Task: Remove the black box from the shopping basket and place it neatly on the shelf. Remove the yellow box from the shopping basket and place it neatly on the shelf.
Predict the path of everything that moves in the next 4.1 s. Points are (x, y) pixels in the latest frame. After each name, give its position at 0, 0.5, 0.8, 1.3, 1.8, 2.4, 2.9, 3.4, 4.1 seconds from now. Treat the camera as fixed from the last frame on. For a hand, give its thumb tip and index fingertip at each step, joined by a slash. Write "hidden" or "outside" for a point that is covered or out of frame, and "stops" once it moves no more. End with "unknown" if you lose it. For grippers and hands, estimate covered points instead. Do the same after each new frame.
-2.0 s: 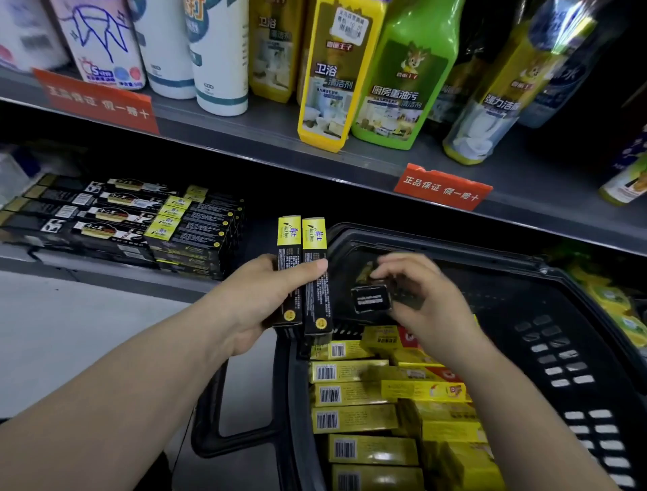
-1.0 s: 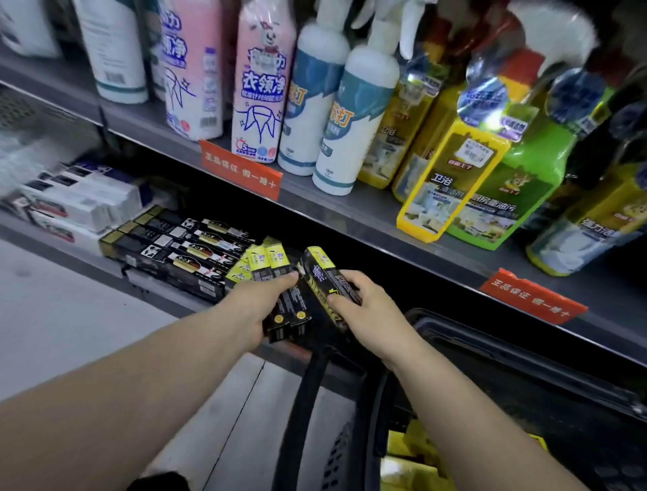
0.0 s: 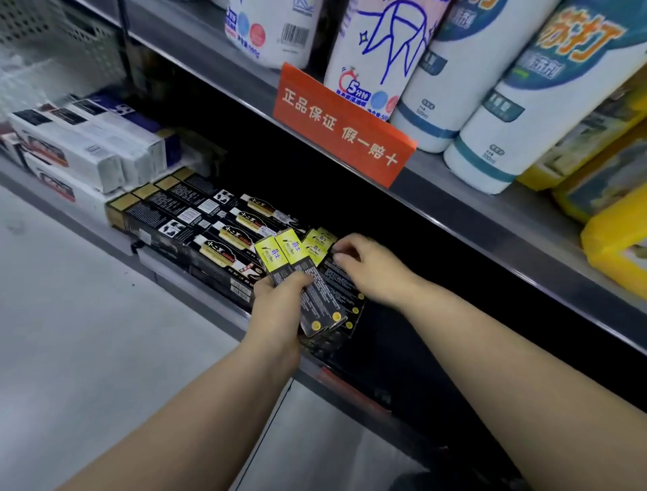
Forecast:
black box with yellow end: (311, 280) (353, 228) (340, 245) stops
black box with yellow end: (290, 284) (290, 281) (300, 281) (307, 278) (351, 217) (346, 236) (350, 238) stops
left hand: (313, 274)/(291, 274) (300, 259)/(285, 270) (307, 260)/(303, 268) (312, 255)/(284, 263) (350, 319)/(335, 260) (340, 322)/(340, 277) (510, 369)/(515, 343) outside outside
right hand: (331, 253)/(330, 245) (371, 237)/(377, 229) (354, 253)/(355, 242) (335, 255)/(330, 236) (373, 227)/(373, 212) (361, 245)/(361, 226) (540, 375)/(528, 386) outside outside

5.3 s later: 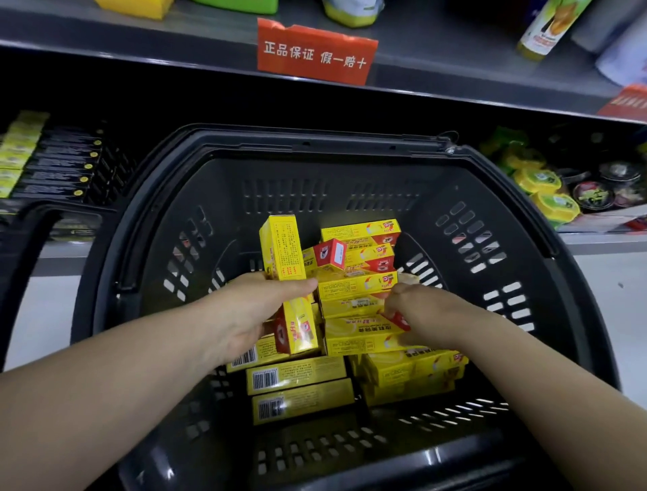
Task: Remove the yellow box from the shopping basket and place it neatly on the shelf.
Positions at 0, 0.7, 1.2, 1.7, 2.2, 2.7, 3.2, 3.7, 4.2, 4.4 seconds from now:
yellow box with red end: (290, 283) (309, 282) (286, 286) (288, 285) (306, 273) (298, 216) outside outside outside outside
yellow box with red end: (362, 329) (342, 278) (315, 285) (317, 284) (339, 274) (343, 225) outside outside outside outside
yellow box with red end: (352, 306) (352, 306) (352, 306) (365, 324) (368, 281) (389, 246) (61, 185) (52, 90) (24, 116) (99, 162)
left hand: (321, 288)/(312, 284) (335, 279)/(338, 279) (318, 290)/(315, 281) (320, 289)/(317, 281) (344, 280)/(338, 262) (359, 248)/(342, 221) (45, 173)/(48, 169) (95, 196)/(113, 209) outside/(8, 190) outside
right hand: (390, 335)/(382, 310) (338, 288)/(325, 289) (388, 331)/(371, 290) (379, 339)/(385, 307) (351, 309)/(339, 284) (365, 256)/(358, 222) (152, 211)/(182, 140) (157, 60)/(187, 76) (122, 101)/(172, 104) (147, 157)/(173, 146)

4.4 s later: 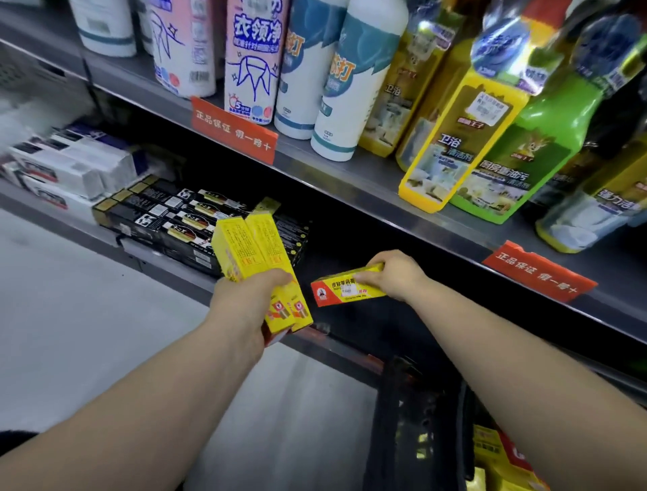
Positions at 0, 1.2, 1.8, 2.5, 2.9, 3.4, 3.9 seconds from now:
yellow box with red end: (251, 278) (281, 271) (264, 266) (271, 268) (299, 278) (347, 265) (319, 285)
yellow box with red end: (279, 270) (309, 269) (347, 272) (314, 296) (326, 299) stops
yellow box with red end: (350, 286) (318, 312) stops
left hand: (292, 272)/(269, 271) (316, 276)/(310, 272) (292, 247)/(275, 257) (290, 245)/(265, 253) (321, 276)/(302, 268) (293, 277)/(294, 265) (295, 275)/(301, 267)
right hand: (351, 274)/(366, 269) (303, 246)/(303, 226) (347, 260)/(362, 257) (326, 325)/(329, 293) (307, 284)/(288, 240) (360, 274)/(360, 250) (329, 293)/(328, 277)

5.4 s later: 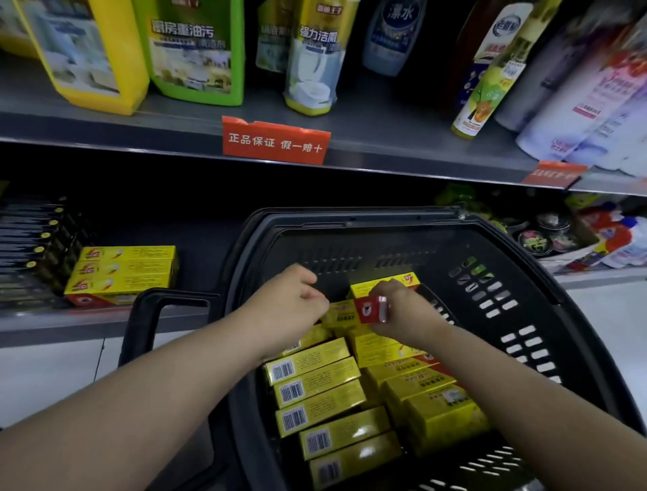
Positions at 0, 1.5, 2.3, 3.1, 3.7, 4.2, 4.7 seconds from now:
yellow box with red end: (356, 312) (371, 323) (330, 328) (335, 315) (344, 348) (318, 329) (319, 325)
yellow box with red end: (385, 284) (385, 284) (379, 297) (374, 327) (391, 372) (344, 329) (345, 321)
yellow box with red end: hidden hidden (403, 311) (403, 311) (403, 311) (385, 305) (381, 315)
left hand: (331, 297)/(326, 281) (365, 309)/(376, 287) (347, 313)/(349, 323) (370, 314)/(356, 302) (377, 344)/(372, 346) (356, 348)/(346, 339) (356, 338)/(348, 335)
right hand: (369, 325)/(370, 296) (379, 300)/(363, 282) (394, 299)/(383, 277) (340, 383)/(350, 302) (414, 367)/(398, 329) (406, 320)/(406, 290) (394, 352)/(381, 322)

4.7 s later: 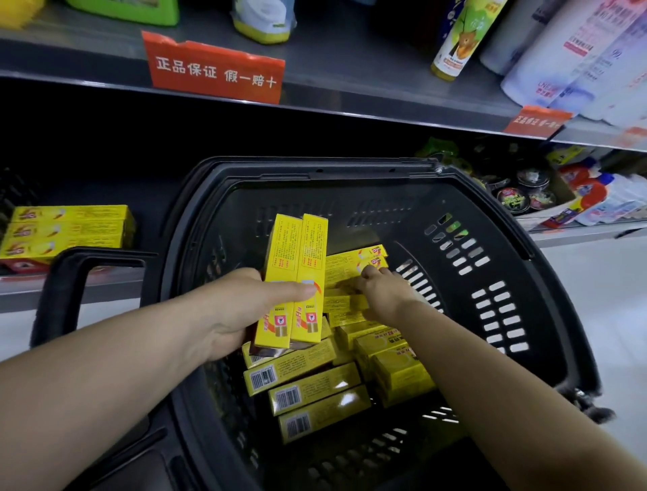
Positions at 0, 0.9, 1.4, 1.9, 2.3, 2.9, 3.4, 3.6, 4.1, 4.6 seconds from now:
yellow box with red end: (278, 283) outside outside outside outside outside outside outside outside (90, 149)
yellow box with red end: (309, 279) (69, 236) outside outside outside (91, 152) (90, 187) (84, 188) (76, 185) (76, 185)
yellow box with red end: (352, 273) (98, 229) (61, 157) (89, 198) (73, 199) stops
left hand: (316, 296)/(311, 293) (43, 229)/(84, 247) outside outside outside outside outside outside outside outside
right hand: (365, 310)/(353, 281) (58, 189)/(75, 153) (52, 119)/(106, 147) (111, 203)/(114, 191) outside/(26, 168) (98, 115)/(92, 128) (114, 188)/(120, 177) (111, 202)/(102, 180) outside (126, 153)/(111, 128)

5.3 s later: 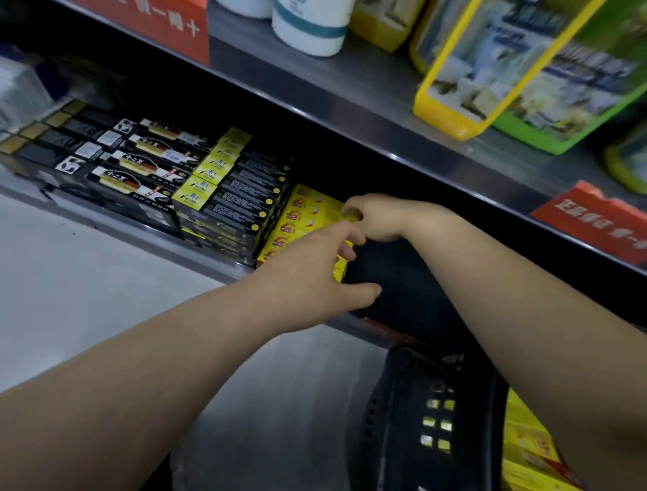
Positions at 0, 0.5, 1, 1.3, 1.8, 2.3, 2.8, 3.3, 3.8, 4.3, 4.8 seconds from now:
yellow box with red end: hidden (566, 427) (566, 427) (566, 427) (566, 427) (545, 414) outside outside outside outside outside
left hand: (381, 288)/(372, 243) (613, 474)/(625, 455) outside outside (609, 481)/outside (584, 450)/(560, 466) (637, 463)/(609, 478) outside outside/(598, 467) outside outside
right hand: (343, 225)/(340, 206) (565, 395)/(547, 383) outside/(567, 453) outside/(543, 458) outside (582, 456)/(562, 409) outside outside outside outside outside

